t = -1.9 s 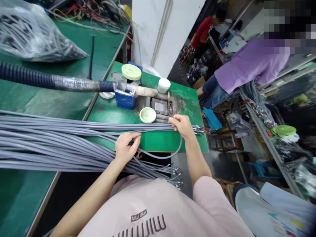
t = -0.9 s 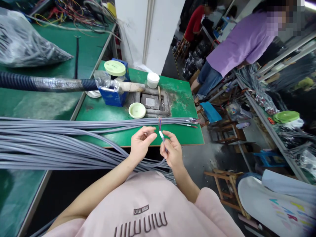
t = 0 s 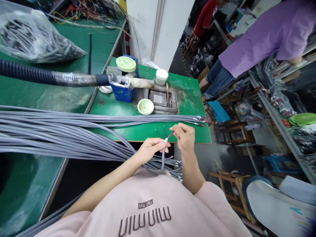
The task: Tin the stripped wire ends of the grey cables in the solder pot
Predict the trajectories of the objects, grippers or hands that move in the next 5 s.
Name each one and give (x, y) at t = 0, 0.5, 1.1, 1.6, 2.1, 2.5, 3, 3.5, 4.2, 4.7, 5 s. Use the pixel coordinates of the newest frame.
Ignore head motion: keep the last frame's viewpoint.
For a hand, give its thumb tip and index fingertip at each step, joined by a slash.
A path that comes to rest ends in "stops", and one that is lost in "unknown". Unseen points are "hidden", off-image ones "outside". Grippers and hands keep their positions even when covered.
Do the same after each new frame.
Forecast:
grey cable with stripped wire ends: (124, 142) (123, 140) (123, 140) (120, 137) (136, 143) (129, 131) (128, 136) (130, 144) (127, 125) stops
left hand: (166, 144)/(169, 147) (162, 144)/(167, 147) (157, 138)/(159, 137) (150, 131)/(153, 130) (126, 127)/(128, 122) (114, 125)/(115, 120) (113, 124)/(112, 118) (115, 124)/(115, 120) stops
right hand: (174, 125)/(172, 129) (162, 129)/(162, 132) (157, 129)/(157, 131) (161, 132)/(154, 128) (166, 105)/(162, 103) (152, 91)/(151, 96) (145, 92)/(146, 99) (143, 96)/(143, 101) (164, 79)/(163, 85) (164, 83)/(162, 87) (164, 85)/(163, 89)

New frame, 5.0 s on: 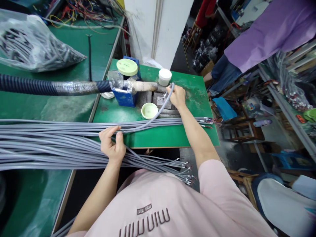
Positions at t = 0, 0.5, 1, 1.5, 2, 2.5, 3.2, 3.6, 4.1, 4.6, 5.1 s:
grey cable with stripped wire ends: (132, 130) (123, 142) (123, 143) (124, 144) (126, 145) (131, 143) hidden hidden hidden hidden hidden
grey cable with stripped wire ends: hidden hidden hidden hidden hidden hidden (143, 134) (142, 134) (144, 140) (129, 142) (126, 144)
left hand: (120, 133)/(118, 128) (160, 152)/(168, 147) (165, 147)/(166, 154) (160, 145)/(167, 149) (159, 144)/(169, 148) (163, 135)/(163, 130) (171, 132)/(168, 132) (170, 135)/(169, 133) (177, 144)/(176, 143) (178, 141)/(176, 138) (183, 140)/(177, 143)
right hand: (168, 86)/(166, 90) (173, 147)/(164, 143) (171, 169)/(160, 170) (170, 169)/(160, 167) (171, 169)/(161, 168) (201, 165)/(200, 160) (174, 146)/(169, 142) (183, 137)/(182, 131) (220, 134)/(211, 128) (185, 154)/(177, 152) (181, 153)/(176, 151)

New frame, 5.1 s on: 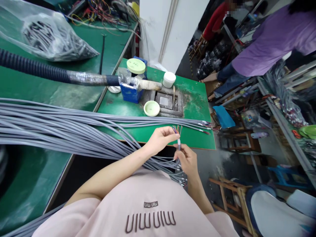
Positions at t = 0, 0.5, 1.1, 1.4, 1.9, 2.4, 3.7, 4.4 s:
grey cable with stripped wire ends: (127, 134) (125, 135) (125, 134) (132, 137) (141, 145) (145, 147) (151, 145) (154, 142)
left hand: (181, 135)/(175, 138) (177, 132)/(176, 135) (177, 135)/(174, 134) (178, 134)/(175, 137) (176, 141)/(173, 139) (175, 140)/(171, 141) (147, 132)/(149, 133) (147, 133)/(148, 134)
right hand: (177, 149)/(173, 147) (180, 144)/(172, 148) (176, 145)/(170, 150) (177, 145)/(170, 150) (168, 143)/(170, 133) (179, 141)/(174, 136) (163, 106)/(165, 112) (151, 107)/(153, 106)

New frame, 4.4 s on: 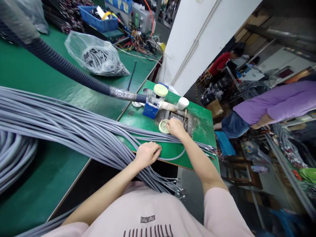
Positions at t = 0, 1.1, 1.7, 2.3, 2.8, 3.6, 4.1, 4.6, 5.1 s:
grey cable with stripped wire ends: (164, 159) (163, 149) (165, 151) (162, 158) (163, 156) (163, 151) (163, 151) (163, 151) (153, 154)
left hand: (160, 149)/(160, 150) (159, 147)/(161, 146) (160, 148)/(161, 147) (159, 148)/(160, 148) (159, 148)/(160, 148) (159, 148)/(161, 147) (159, 149)/(160, 147) (159, 148)/(160, 147) (175, 153)/(174, 148)
right hand: (166, 124)/(167, 124) (182, 119)/(182, 119) (183, 117)/(183, 120) (167, 125)/(168, 126) (169, 122)/(169, 123) (183, 119)/(183, 121) (181, 119)/(182, 120) (182, 119)/(182, 121) (186, 150)/(184, 157)

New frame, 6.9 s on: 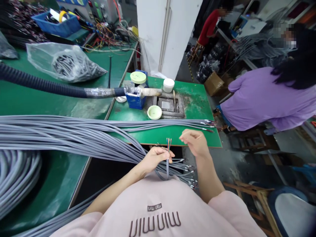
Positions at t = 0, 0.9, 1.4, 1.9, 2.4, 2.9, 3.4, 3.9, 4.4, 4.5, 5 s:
grey cable with stripped wire ends: (133, 140) (132, 139) (128, 137) (153, 144) (153, 145) (154, 146) (151, 134) (152, 134) (151, 136) (151, 140) (132, 141)
left hand: (171, 155)/(171, 161) (161, 144)/(164, 144) (155, 131)/(159, 134) (142, 130)/(144, 130) (142, 131)/(144, 131) (142, 131)/(144, 131) (140, 130)/(142, 129) (140, 131)/(142, 129) (140, 131)/(142, 129) (140, 130)/(142, 129) (163, 134)/(171, 133)
right hand: (181, 135)/(179, 138) (168, 140)/(165, 136) (160, 144)/(155, 139) (164, 112)/(159, 109) (161, 114)/(157, 112) (159, 112)/(156, 112) (170, 92)/(169, 94) (168, 95)/(168, 97) (168, 96)/(168, 97) (170, 100)/(167, 99) (169, 146)/(165, 140)

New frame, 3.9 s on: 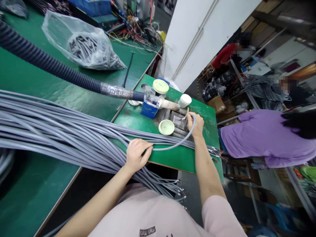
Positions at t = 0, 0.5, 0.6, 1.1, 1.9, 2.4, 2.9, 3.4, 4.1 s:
grey cable with stripped wire ends: (158, 149) (157, 152) (157, 158) (139, 158) (138, 157) (138, 158) (137, 159) (136, 158) (142, 151)
left hand: (151, 148)/(153, 146) (151, 147)/(153, 146) (151, 147)/(153, 146) (182, 165)/(187, 163) (185, 167)/(185, 174) (184, 166)/(183, 171) (184, 168)/(184, 168) (182, 169)/(180, 172) (176, 153)/(176, 149)
right hand: (188, 114)/(186, 115) (190, 117)/(187, 117) (193, 124)/(190, 121) (183, 179)/(185, 175) (183, 183)/(181, 172) (185, 180)/(182, 171) (187, 180)/(186, 172) (186, 180)/(181, 170) (199, 200)/(196, 190)

